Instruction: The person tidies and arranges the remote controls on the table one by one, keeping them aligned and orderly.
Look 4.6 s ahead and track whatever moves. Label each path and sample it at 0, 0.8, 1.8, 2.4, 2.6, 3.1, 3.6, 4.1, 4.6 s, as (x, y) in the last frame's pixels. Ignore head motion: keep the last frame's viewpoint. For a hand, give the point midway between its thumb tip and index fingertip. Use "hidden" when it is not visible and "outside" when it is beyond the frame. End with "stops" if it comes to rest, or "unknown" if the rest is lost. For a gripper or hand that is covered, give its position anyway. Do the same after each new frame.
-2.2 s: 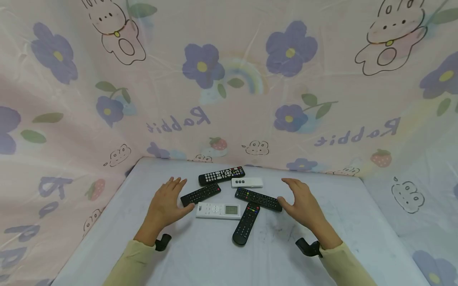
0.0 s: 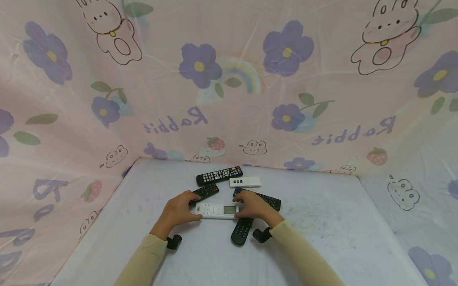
left hand: (203, 210) (204, 212) (204, 215) (203, 214) (203, 214) (203, 212) (203, 214) (200, 221) (199, 224)

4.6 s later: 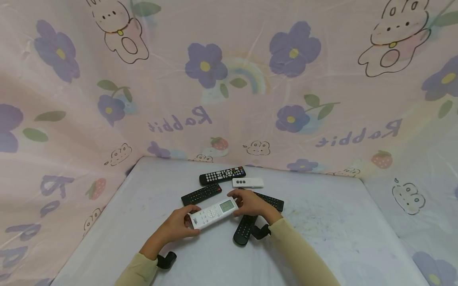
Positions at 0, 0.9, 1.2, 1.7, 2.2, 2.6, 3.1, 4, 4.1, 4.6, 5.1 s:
white remote with LCD screen: (214, 213) (211, 214) (210, 216) (209, 218) (205, 222) (202, 224) (199, 225) stops
left hand: (202, 223) (198, 226) (197, 227) (197, 229) (194, 235) (194, 238) (193, 239) (191, 242) (191, 243) (190, 227) (188, 205)
right hand: (231, 207) (229, 206) (228, 206) (226, 207) (220, 207) (216, 208) (211, 208) (209, 210) (208, 210) (213, 199) (219, 190)

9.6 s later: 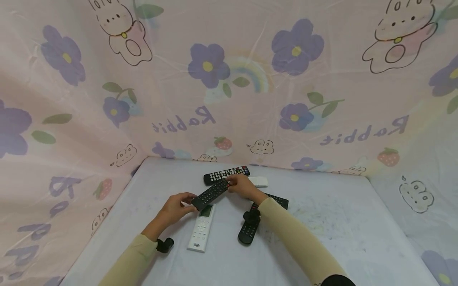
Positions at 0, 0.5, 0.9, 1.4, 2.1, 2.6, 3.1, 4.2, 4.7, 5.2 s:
short black rectangular remote: (210, 195) (212, 197) (213, 203) (214, 214) (215, 225) (215, 227) (215, 228) (216, 225) stops
left hand: (198, 205) (200, 207) (204, 216) (208, 229) (213, 241) (213, 242) (213, 242) (223, 238) (240, 236) (249, 235)
right hand: (228, 186) (227, 185) (225, 190) (224, 198) (224, 209) (224, 210) (224, 211) (235, 200) (247, 202) (254, 205)

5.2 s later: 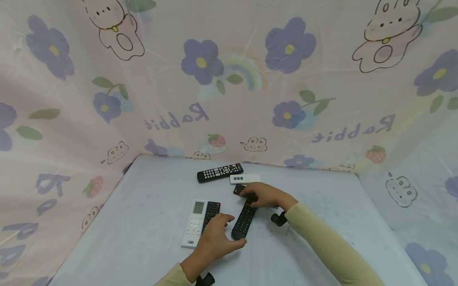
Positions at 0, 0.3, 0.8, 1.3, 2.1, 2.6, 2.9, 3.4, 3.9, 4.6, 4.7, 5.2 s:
black remote with rounded ends: (245, 218) (245, 218) (245, 218) (245, 219) (244, 217) (242, 217) (241, 218) (236, 219) (231, 222) (225, 226) stops
left hand: (242, 231) (245, 233) (244, 234) (244, 234) (242, 232) (241, 232) (240, 234) (237, 235) (231, 237) (225, 241) stops
right hand: (248, 202) (249, 204) (251, 208) (251, 209) (250, 209) (249, 205) (247, 203) (243, 204) (238, 206) (233, 209) stops

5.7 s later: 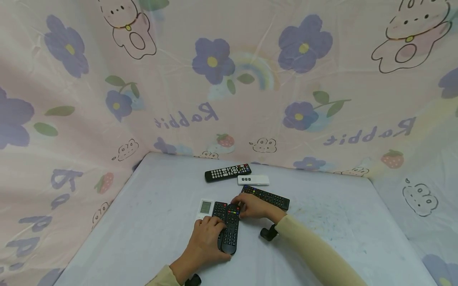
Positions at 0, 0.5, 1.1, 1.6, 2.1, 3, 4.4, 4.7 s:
left hand: (230, 244) (231, 244) (234, 228) (238, 203) (237, 194) (250, 192) stops
right hand: (236, 212) (237, 212) (240, 209) (259, 203) (272, 199) (288, 204) stops

